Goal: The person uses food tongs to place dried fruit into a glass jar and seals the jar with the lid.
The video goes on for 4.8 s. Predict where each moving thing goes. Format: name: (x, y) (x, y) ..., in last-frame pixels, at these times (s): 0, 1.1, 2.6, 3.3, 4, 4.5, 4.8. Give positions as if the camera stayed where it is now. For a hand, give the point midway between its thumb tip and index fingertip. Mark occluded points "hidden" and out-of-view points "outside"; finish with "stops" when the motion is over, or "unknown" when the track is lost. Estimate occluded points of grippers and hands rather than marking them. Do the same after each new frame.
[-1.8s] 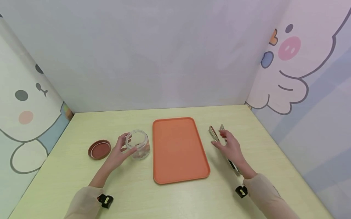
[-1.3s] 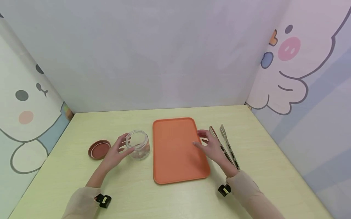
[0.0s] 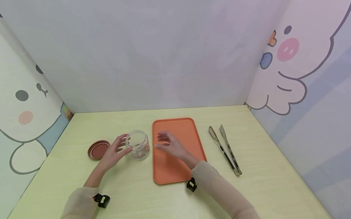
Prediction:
left hand: (127, 143) (127, 142) (83, 140) (93, 151) stops
right hand: (155, 141) (146, 145) (142, 145) (139, 146) stops

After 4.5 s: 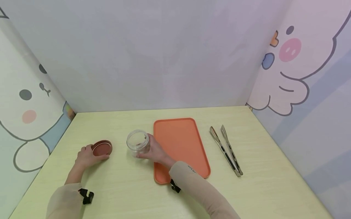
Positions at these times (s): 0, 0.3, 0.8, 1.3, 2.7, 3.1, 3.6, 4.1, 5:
clear glass jar: (139, 144) (139, 144) (144, 140) (149, 141) (150, 143) (148, 145) stops
red-brown jar lid: (101, 149) (101, 149) (101, 148) (97, 149) (115, 142) (121, 143) (129, 145) (133, 146) (136, 146)
left hand: (96, 153) (96, 152) (95, 150) (92, 149) (112, 139) (119, 140) (128, 143) (132, 143) (135, 144)
right hand: (139, 146) (139, 145) (143, 141) (150, 140) (151, 144) (148, 146) stops

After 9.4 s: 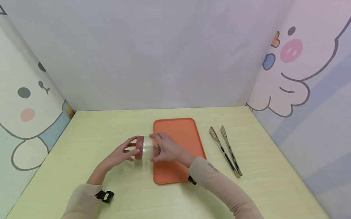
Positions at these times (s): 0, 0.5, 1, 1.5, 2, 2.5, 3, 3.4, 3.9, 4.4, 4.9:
red-brown jar lid: (139, 148) (139, 148) (140, 148) (140, 148) (140, 148) (140, 148) (140, 147) (140, 147) (140, 144) (140, 142) (141, 140)

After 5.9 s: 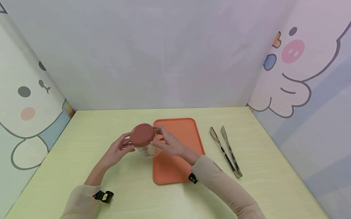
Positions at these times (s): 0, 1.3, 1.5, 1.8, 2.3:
clear glass jar: (147, 144) (137, 148) (135, 148) stops
red-brown jar lid: (143, 135) (134, 139) (133, 139) stops
left hand: (133, 142) (123, 143) (122, 142) stops
right hand: (150, 136) (140, 141) (139, 141) stops

